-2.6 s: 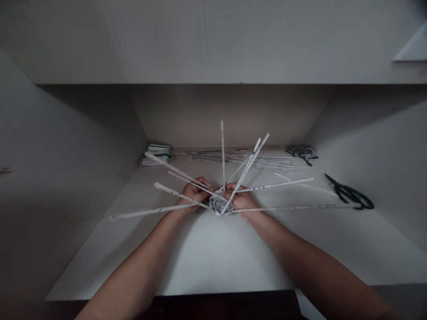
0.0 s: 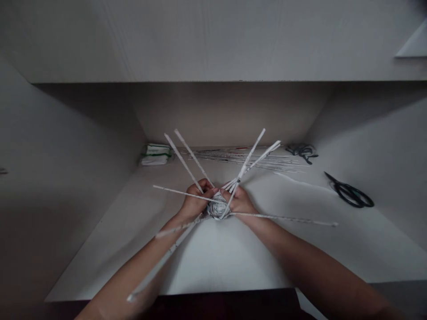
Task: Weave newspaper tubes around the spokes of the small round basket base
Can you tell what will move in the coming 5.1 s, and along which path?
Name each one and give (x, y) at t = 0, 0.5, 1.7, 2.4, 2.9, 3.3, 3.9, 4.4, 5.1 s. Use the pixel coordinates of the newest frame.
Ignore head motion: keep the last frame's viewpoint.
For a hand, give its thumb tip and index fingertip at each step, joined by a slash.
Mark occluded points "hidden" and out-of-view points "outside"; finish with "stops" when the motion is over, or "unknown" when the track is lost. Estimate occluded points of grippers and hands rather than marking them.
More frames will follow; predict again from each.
small woven newspaper basket with tube spokes: (218, 207) (218, 208) (218, 201) (219, 200) (218, 201) (218, 200) (224, 195) (226, 200) (222, 207)
left hand: (218, 190)/(213, 191) (223, 195)/(217, 195) (218, 190)/(214, 189) (216, 191)/(215, 187) (220, 187)/(217, 187) (220, 190)/(214, 186) (214, 182)/(217, 183) (215, 195)/(218, 182) (219, 198)/(217, 198)
right hand: (220, 189)/(221, 190) (220, 192)/(221, 192) (221, 185)/(225, 185) (223, 192)/(227, 193) (226, 192)/(229, 192) (223, 191)/(225, 188) (224, 185)/(227, 187) (223, 189)/(225, 189) (219, 194)/(221, 194)

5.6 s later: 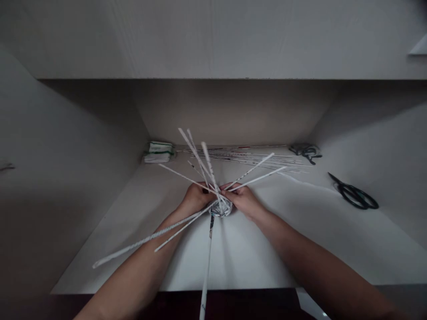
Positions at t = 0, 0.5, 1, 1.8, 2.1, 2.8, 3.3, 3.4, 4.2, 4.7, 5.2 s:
small woven newspaper basket with tube spokes: (222, 205) (219, 207) (217, 202) (219, 199) (219, 202) (224, 201) (225, 201) (226, 200) (220, 194) (223, 193) (217, 191)
left hand: (221, 196)/(219, 194) (223, 195)/(219, 193) (215, 189)/(213, 190) (218, 190)/(214, 187) (221, 192)/(217, 191) (222, 191)/(217, 191) (222, 191)/(218, 191) (222, 191)/(218, 191) (216, 187)/(216, 183) (220, 186)/(219, 183) (213, 181)/(208, 179)
right hand: (220, 192)/(220, 189) (218, 195)/(216, 191) (222, 189)/(222, 192) (223, 186)/(224, 185) (221, 191)/(221, 192) (239, 173)/(242, 177) (243, 172)/(245, 172) (238, 175)/(239, 174) (228, 185)/(223, 183) (229, 184)/(228, 182) (227, 185)/(227, 184)

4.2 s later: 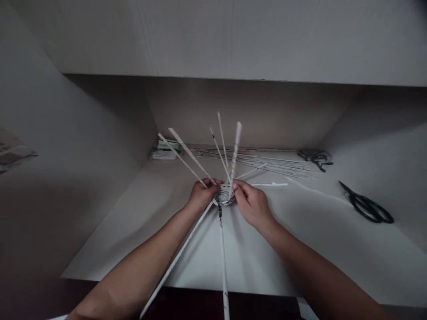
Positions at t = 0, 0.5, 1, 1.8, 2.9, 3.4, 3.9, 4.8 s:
small woven newspaper basket with tube spokes: (225, 195) (228, 194) (223, 191) (235, 199) (229, 206) (229, 206) (227, 208) (224, 206)
left hand: (222, 187)/(222, 183) (226, 186)/(225, 183) (219, 181)/(214, 179) (231, 190)/(230, 183) (227, 195)/(225, 190) (229, 191)/(226, 190) (231, 195)/(226, 190) (227, 194)/(225, 189)
right hand: (235, 187)/(229, 184) (235, 186)/(234, 184) (233, 187)/(233, 185) (234, 182)/(234, 184) (224, 193)/(224, 193) (226, 192)/(225, 192) (227, 197)/(223, 191) (230, 194)/(231, 189)

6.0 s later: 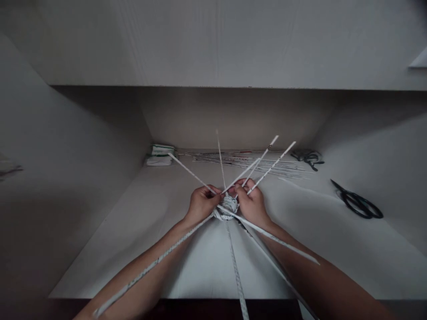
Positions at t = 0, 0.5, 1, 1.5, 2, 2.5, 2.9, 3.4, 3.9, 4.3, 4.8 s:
small woven newspaper basket with tube spokes: (227, 207) (221, 204) (220, 204) (222, 207) (219, 203) (218, 203) (218, 206) (216, 203) (218, 206) (221, 209) (223, 208)
left hand: (225, 195)/(221, 194) (221, 194)/(219, 189) (219, 191)/(221, 188) (224, 195)/(220, 188) (220, 188)/(217, 188) (221, 192)/(219, 188) (223, 195)/(221, 192) (219, 191)/(217, 192) (217, 194)/(218, 187) (226, 197)/(224, 190) (227, 194)/(223, 194)
right hand: (236, 184)/(235, 186) (226, 193)/(224, 190) (227, 194)/(227, 192) (226, 193)/(230, 191) (228, 189)/(232, 188) (230, 194)/(228, 188) (229, 196)/(225, 189) (227, 192)/(225, 189) (218, 203)/(222, 199) (227, 195)/(228, 197) (231, 186)/(234, 187)

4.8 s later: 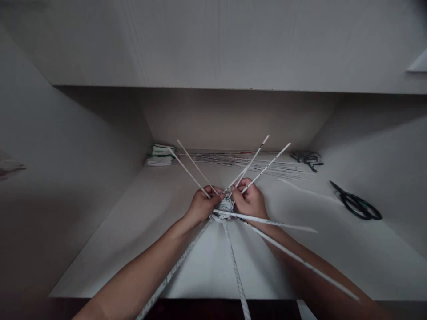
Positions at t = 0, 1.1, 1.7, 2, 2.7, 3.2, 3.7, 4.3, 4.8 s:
small woven newspaper basket with tube spokes: (223, 208) (218, 201) (217, 204) (215, 202) (217, 203) (218, 205) (224, 201) (223, 211) (219, 209)
left hand: (227, 195)/(224, 194) (216, 188)/(214, 187) (218, 188)/(218, 188) (218, 186)/(216, 186) (220, 187)/(218, 186) (223, 190)/(219, 188) (220, 198)/(223, 184) (227, 198)/(226, 194) (223, 195)/(219, 194)
right hand: (232, 187)/(234, 188) (230, 190)/(229, 193) (223, 195)/(220, 188) (220, 200)/(222, 194) (221, 195)/(221, 188) (222, 193)/(221, 192) (228, 188)/(227, 190) (224, 197)/(222, 195) (220, 204)/(221, 205)

